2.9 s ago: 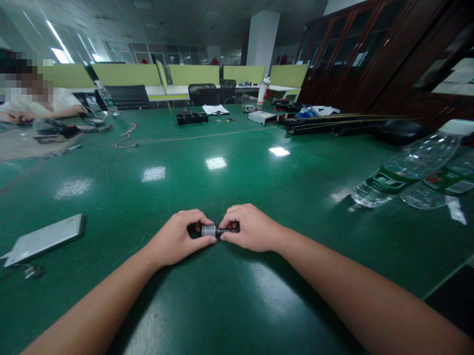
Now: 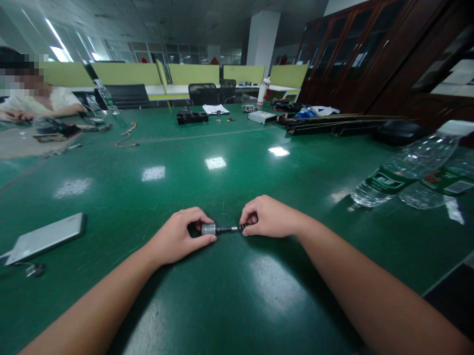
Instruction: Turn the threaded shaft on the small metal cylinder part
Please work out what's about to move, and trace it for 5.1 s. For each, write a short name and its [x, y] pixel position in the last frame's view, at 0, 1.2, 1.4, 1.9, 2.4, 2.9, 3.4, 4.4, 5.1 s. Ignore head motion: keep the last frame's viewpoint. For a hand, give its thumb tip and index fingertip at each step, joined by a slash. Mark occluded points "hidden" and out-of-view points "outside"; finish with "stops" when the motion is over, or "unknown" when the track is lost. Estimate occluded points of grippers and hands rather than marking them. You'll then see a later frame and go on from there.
black coil spring: [246, 228] [227, 229] [228, 230] [230, 230] [232, 229] [235, 229] [239, 228] [246, 227] [233, 230]
right hand: [245, 234]/[242, 230] [223, 236]/[220, 233] [226, 235]/[222, 232] [228, 236]/[225, 233] [226, 237]/[225, 232] [230, 236]/[229, 232] [235, 236]/[233, 232] [243, 234]/[240, 231] [226, 235]/[221, 231]

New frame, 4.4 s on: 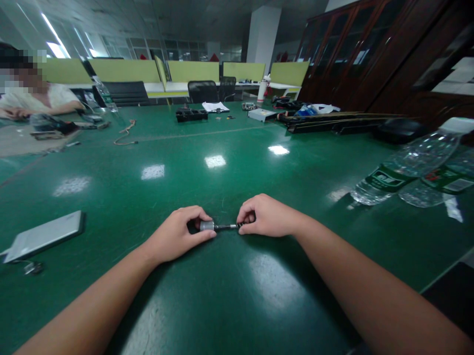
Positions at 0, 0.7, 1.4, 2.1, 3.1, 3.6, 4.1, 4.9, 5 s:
black coil spring: [244, 225] [231, 227] [227, 227] [229, 227] [236, 227] [240, 226] [246, 225] [238, 228] [230, 228]
right hand: [241, 232]/[238, 229] [224, 233]/[219, 228] [221, 233]/[218, 229] [225, 234]/[221, 230] [231, 233]/[229, 230] [235, 233]/[232, 229] [244, 232]/[241, 230] [231, 235]/[228, 231] [224, 234]/[222, 230]

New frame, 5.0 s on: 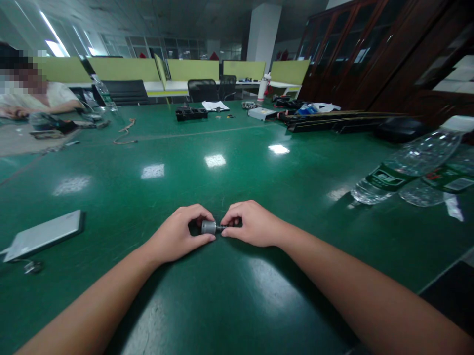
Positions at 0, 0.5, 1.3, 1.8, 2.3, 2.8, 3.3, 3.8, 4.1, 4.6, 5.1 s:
black coil spring: [230, 227] [227, 227] [228, 227] [231, 228] [233, 227] [236, 227] [237, 227] [241, 226] [247, 226] [234, 227] [228, 228]
right hand: [224, 233]/[222, 229] [220, 232]/[216, 228] [223, 234]/[219, 231] [226, 235]/[223, 231] [228, 235]/[226, 231] [231, 235]/[230, 231] [232, 235]/[231, 232] [237, 234]/[236, 230] [246, 234]/[245, 230] [229, 234]/[228, 230] [223, 236]/[221, 231]

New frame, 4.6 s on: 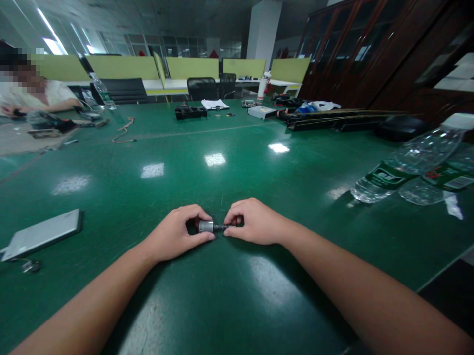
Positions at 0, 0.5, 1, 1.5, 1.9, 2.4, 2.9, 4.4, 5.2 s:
black coil spring: [232, 226] [226, 228] [226, 227] [229, 227] [231, 227] [234, 226] [237, 227] [243, 225] [227, 227]
right hand: [227, 233]/[226, 229] [221, 235]/[219, 230] [222, 233]/[220, 230] [225, 233]/[223, 231] [227, 233]/[225, 230] [228, 233]/[227, 229] [232, 233]/[230, 230] [242, 232]/[239, 229] [221, 234]/[219, 230]

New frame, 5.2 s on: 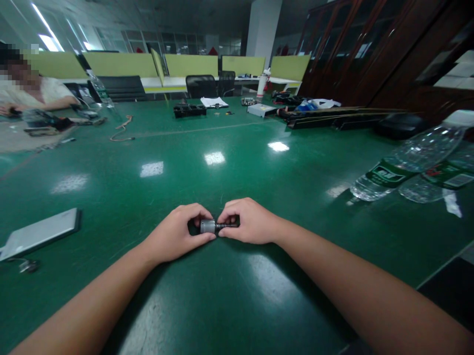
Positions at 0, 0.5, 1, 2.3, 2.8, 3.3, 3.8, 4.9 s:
black coil spring: [227, 226] [225, 224] [225, 226] [231, 226] [235, 226] [239, 225] [245, 223] [226, 225]
right hand: [221, 233]/[219, 229] [221, 230]/[215, 226] [220, 233]/[216, 229] [226, 232]/[224, 229] [230, 233]/[228, 229] [235, 233]/[233, 230] [245, 231]/[242, 228] [222, 230]/[218, 227]

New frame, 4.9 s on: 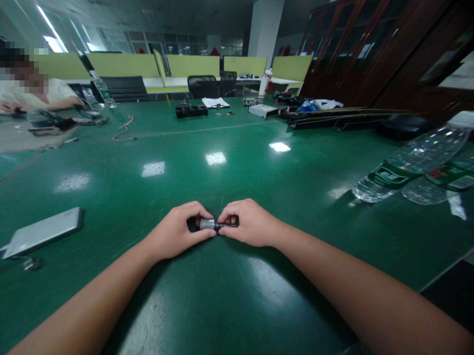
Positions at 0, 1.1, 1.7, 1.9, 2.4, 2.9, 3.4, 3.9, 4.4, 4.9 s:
black coil spring: [226, 225] [232, 226] [238, 226] [239, 226] [241, 225] [244, 225] [233, 226] [224, 228] [225, 227] [228, 226]
right hand: [222, 231]/[218, 227] [228, 233]/[225, 229] [234, 232]/[231, 229] [235, 232]/[232, 229] [237, 233]/[234, 229] [244, 231]/[240, 229] [226, 232]/[223, 228] [219, 234]/[214, 229] [223, 232]/[217, 229] [226, 234]/[220, 230]

